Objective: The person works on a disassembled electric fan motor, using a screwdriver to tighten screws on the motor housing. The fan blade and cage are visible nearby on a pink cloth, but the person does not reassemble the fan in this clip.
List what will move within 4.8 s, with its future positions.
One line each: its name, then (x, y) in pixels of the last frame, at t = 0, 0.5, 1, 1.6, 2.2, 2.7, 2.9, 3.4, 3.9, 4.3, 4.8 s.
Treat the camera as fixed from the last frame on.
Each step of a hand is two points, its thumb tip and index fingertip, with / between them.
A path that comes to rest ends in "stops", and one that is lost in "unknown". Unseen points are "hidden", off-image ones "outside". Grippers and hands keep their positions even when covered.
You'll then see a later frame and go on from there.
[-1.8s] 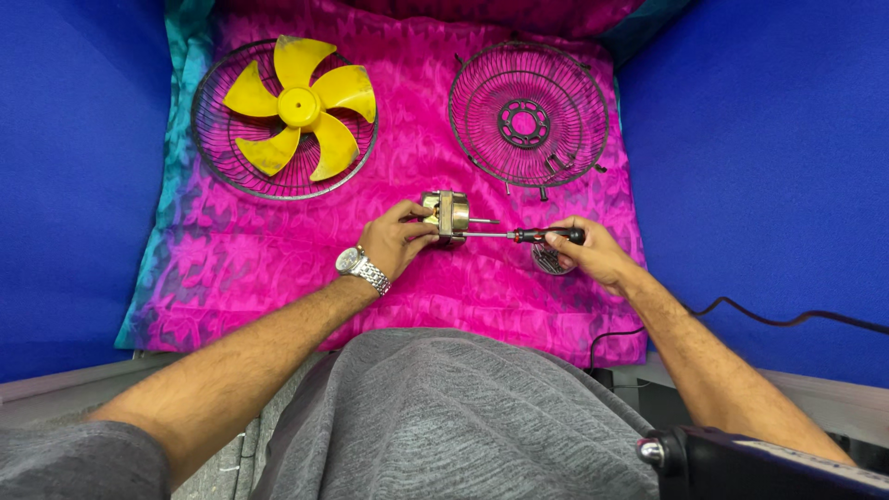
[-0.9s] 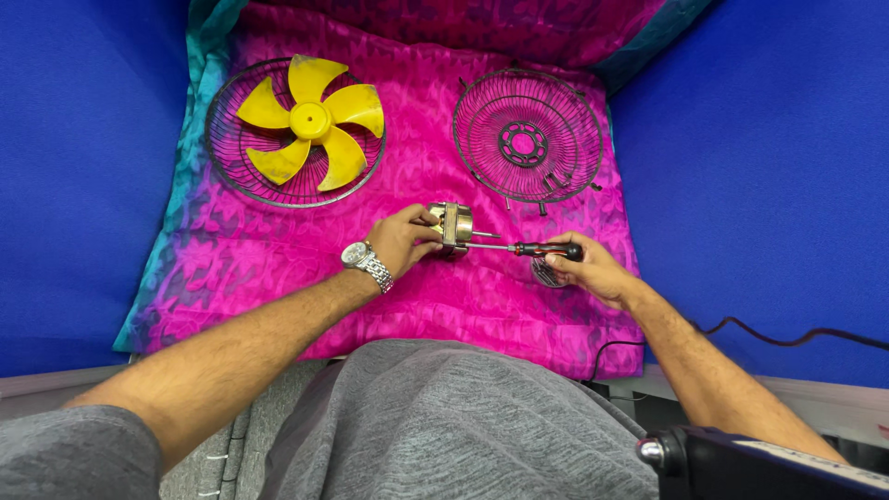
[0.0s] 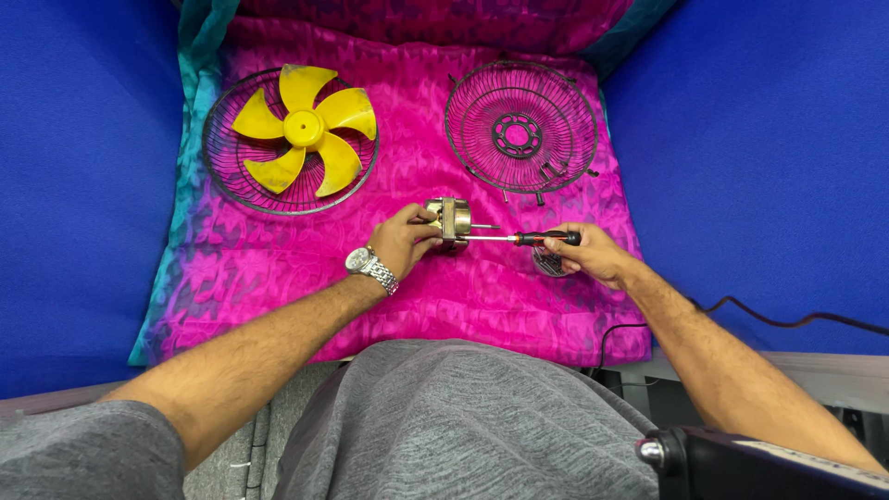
metal fan motor: (447, 224) (450, 221) (450, 222) (449, 219) (448, 209) (457, 214) (454, 213) (438, 238) (437, 252) (423, 240) (424, 238)
black and red screwdriver: (522, 239) (524, 241) (526, 237) (526, 239) (521, 261) (538, 213) (524, 209) (518, 255) (507, 258) (512, 250) (507, 242)
left hand: (437, 242)/(436, 232) (438, 242)/(437, 232) (438, 243)/(438, 232) (438, 242)/(436, 231) (449, 217)/(435, 183) (469, 211)/(450, 182) (459, 218)/(446, 187) (435, 239)/(431, 218) (429, 277)/(426, 258) (423, 257)/(414, 238) (423, 252)/(413, 231)
right hand: (547, 244)/(545, 246) (548, 249)/(543, 237) (550, 249)/(551, 232) (551, 245)/(544, 242) (548, 272)/(539, 275) (554, 232)/(546, 245) (546, 234)/(536, 236) (559, 240)/(546, 254) (546, 248)/(537, 256) (554, 245)/(541, 249) (549, 236)/(534, 242)

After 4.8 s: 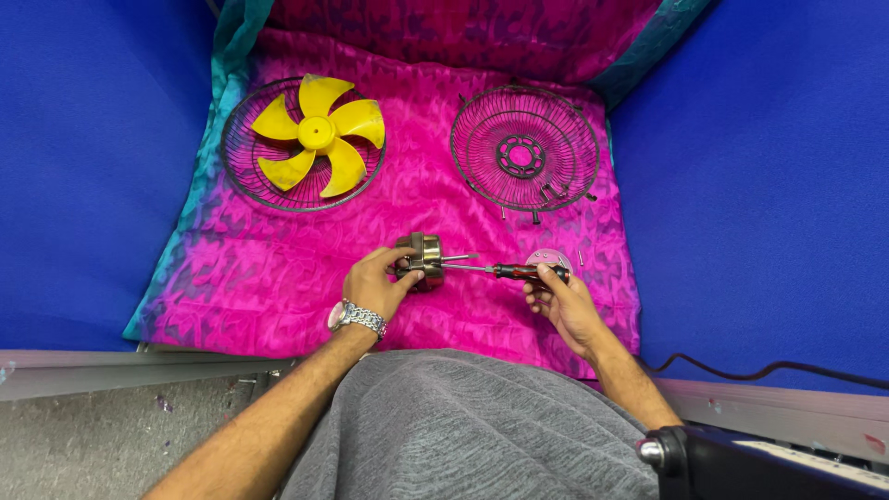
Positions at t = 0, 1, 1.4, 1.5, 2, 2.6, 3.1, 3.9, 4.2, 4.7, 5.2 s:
metal fan motor: (421, 261) (434, 246) (435, 243) (435, 244) (434, 246) (434, 247) (432, 251) (433, 252) (433, 248) (432, 252) (441, 255)
black and red screwdriver: (503, 271) (513, 244) (515, 240) (515, 241) (514, 246) (508, 256) (509, 251) (514, 256) (513, 254) (514, 255) (524, 261)
left hand: (418, 275)/(410, 253) (430, 248)/(431, 221) (431, 243)/(433, 219) (429, 246)/(431, 221) (431, 249)/(429, 226) (430, 250)/(429, 224) (427, 252)/(428, 230) (429, 256)/(431, 227) (427, 251)/(428, 226) (426, 256)/(431, 229) (435, 256)/(434, 231)
right hand: (545, 268)/(530, 272) (549, 247)/(542, 249) (542, 255)/(547, 240) (539, 253)/(545, 239) (537, 261)/(544, 246) (534, 263)/(534, 256) (537, 249)/(533, 257) (540, 270)/(536, 259) (537, 268)/(532, 260) (542, 263)/(537, 255) (549, 276)/(544, 262)

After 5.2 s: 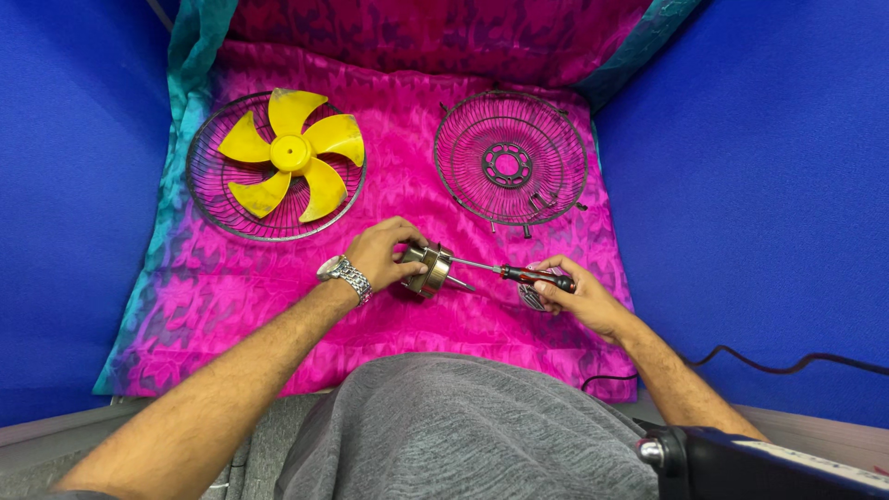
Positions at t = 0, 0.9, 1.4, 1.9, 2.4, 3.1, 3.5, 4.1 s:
metal fan motor: (428, 269) (422, 268) (418, 270) (415, 271) (412, 279) (403, 242) (400, 246) (390, 257)
black and red screwdriver: (511, 272) (507, 272) (501, 275) (485, 286) (509, 288) (439, 276) stops
left hand: (422, 270)/(419, 245) (417, 269)/(409, 249) (412, 275)/(400, 258) (406, 278)/(395, 263) (418, 284)/(398, 240) (417, 258)/(393, 219) (416, 260)/(379, 223) (386, 246)/(385, 228)
right hand: (538, 287)/(532, 272) (530, 282)/(530, 278) (518, 293)/(518, 281) (511, 290)/(510, 295) (540, 300)/(532, 301) (496, 299)/(497, 284) (539, 266)/(545, 256) (531, 256)/(538, 252)

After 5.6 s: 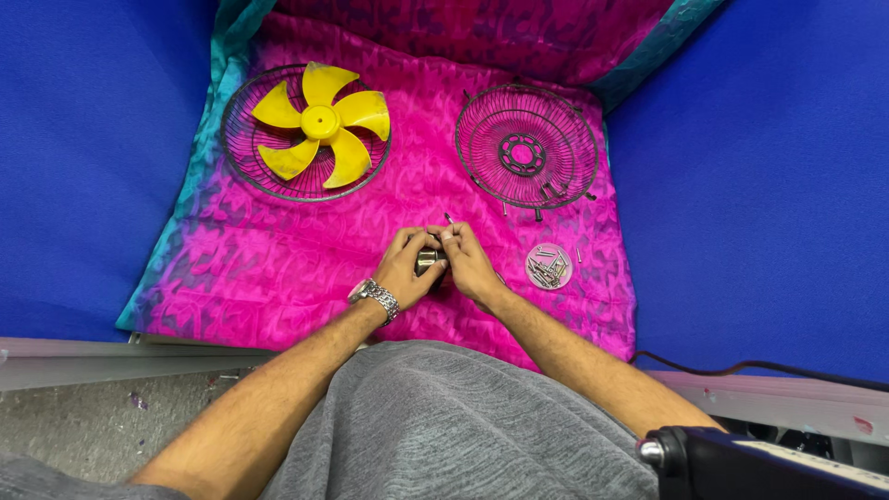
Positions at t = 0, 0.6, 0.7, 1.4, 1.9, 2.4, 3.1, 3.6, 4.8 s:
metal fan motor: (431, 261) (453, 259) (454, 259) (447, 265) (449, 258) (448, 267) (457, 262) (455, 267) (446, 266)
left hand: (442, 264)/(435, 243) (458, 249)/(455, 223) (457, 249)/(453, 225) (449, 272)/(442, 234) (453, 278)/(452, 229) (447, 294)/(443, 239) (470, 265)/(470, 238) (449, 239)/(443, 232) (436, 239)/(429, 237)
right hand: (447, 234)/(442, 238) (469, 224)/(462, 228) (472, 231)/(466, 234) (464, 251)/(461, 253) (470, 254)/(465, 256) (475, 244)/(470, 245) (481, 244)/(475, 249) (488, 249)/(483, 252) (484, 255)/(482, 252)

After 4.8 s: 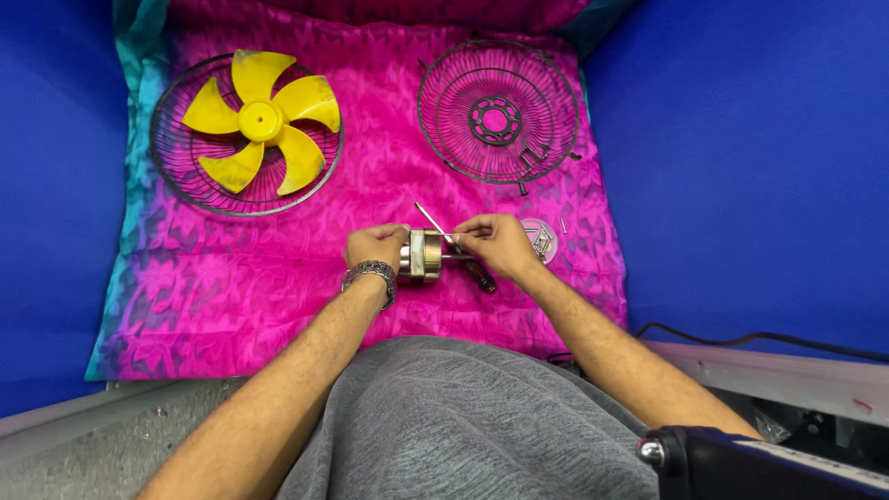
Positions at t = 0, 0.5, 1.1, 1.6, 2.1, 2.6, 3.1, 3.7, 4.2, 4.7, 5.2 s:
left hand: (405, 229)/(398, 227) (419, 223)/(412, 226) (426, 224)/(421, 223) (426, 227)/(420, 221) (429, 232)/(418, 220) (433, 235)/(421, 224) (432, 228)/(417, 218) (426, 233)/(424, 219) (424, 236)/(424, 220) (430, 230)/(429, 218) (422, 231)/(424, 219)
right hand: (459, 239)/(456, 235) (448, 233)/(448, 235) (444, 228)/(445, 228) (444, 228)/(448, 221) (447, 228)/(451, 215) (443, 227)/(449, 219) (442, 228)/(447, 220) (444, 234)/(448, 227) stops

